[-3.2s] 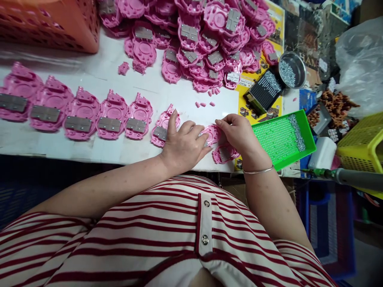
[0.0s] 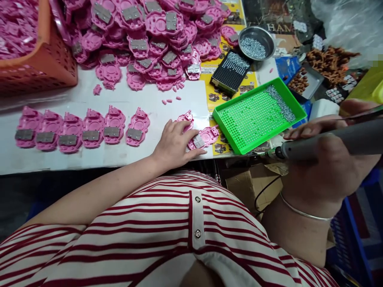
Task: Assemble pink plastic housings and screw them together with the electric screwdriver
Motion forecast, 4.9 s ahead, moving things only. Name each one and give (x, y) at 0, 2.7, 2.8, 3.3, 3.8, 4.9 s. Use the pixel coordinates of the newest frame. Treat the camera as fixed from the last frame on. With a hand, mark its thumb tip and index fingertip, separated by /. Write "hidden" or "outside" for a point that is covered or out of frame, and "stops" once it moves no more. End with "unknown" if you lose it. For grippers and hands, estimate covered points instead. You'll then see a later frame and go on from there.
electric screwdriver: (332, 143) (305, 117) (312, 119) (312, 120) (290, 118) (278, 106)
pink plastic housing: (183, 123) (191, 121) stops
left hand: (203, 150)/(197, 132) (209, 144)/(206, 144) stops
right hand: (318, 130)/(328, 103) (279, 100)/(297, 87) (281, 109)/(293, 95) (264, 120)/(276, 104) (252, 113)/(263, 93) (235, 113)/(247, 93)

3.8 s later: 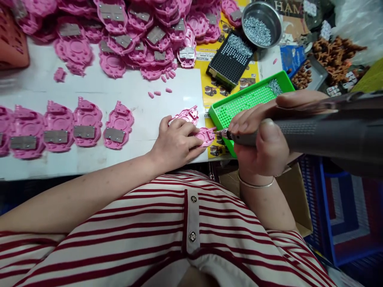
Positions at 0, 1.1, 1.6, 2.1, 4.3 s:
electric screwdriver: (311, 133) (300, 118) hidden hidden (318, 70)
right hand: (262, 123)/(275, 95) (240, 121)/(258, 95) unknown

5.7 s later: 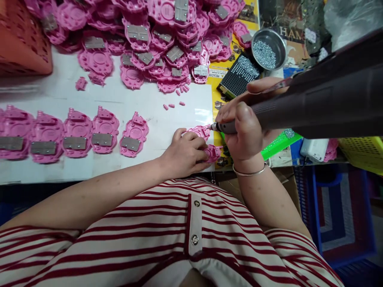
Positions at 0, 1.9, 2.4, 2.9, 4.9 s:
electric screwdriver: (305, 104) hidden hidden (335, 122) (303, 106)
pink plastic housing: (197, 133) (216, 148) stops
pink plastic housing: (208, 154) (206, 164) stops
pink plastic housing: (134, 136) (132, 130) (161, 139) (192, 133) (198, 127)
pink plastic housing: (104, 131) (102, 120) (148, 120) (186, 112) (193, 108)
left hand: (210, 161)/(206, 159) (142, 141)/(112, 116) (167, 149)/(164, 129) (192, 143)/(196, 126) (199, 136)/(201, 130)

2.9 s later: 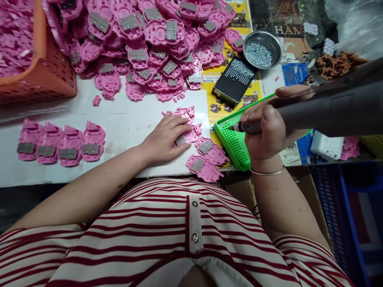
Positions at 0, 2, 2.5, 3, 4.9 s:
electric screwdriver: (314, 110) (278, 97) (276, 83) (307, 96) hidden
pink plastic housing: (188, 136) (192, 128) stops
pink plastic housing: (181, 116) (182, 108) stops
left hand: (189, 144)/(192, 128) (195, 137)/(197, 132) stops
right hand: (265, 110)/(275, 91) (217, 107)/(221, 90) (204, 106)/(206, 96) (260, 92)/(270, 69) unknown

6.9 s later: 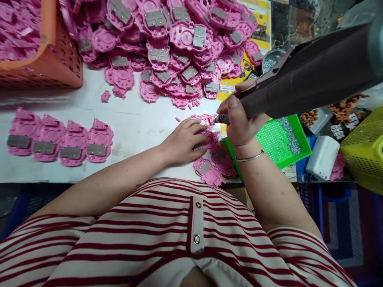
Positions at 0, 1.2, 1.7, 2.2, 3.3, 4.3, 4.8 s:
electric screwdriver: (305, 80) hidden hidden hidden (337, 122) (326, 101) (332, 107)
pink plastic housing: (202, 121) (205, 122) (205, 122) (207, 124) stops
left hand: (207, 148)/(209, 142) (210, 127)/(211, 121) (210, 127)/(211, 121) (211, 130)/(214, 122) (214, 132)/(217, 124) (218, 131)/(219, 122) (219, 138)/(213, 134)

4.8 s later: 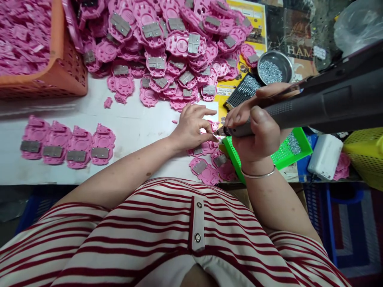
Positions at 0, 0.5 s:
right hand: (264, 108)/(261, 95) (250, 115)/(258, 96)

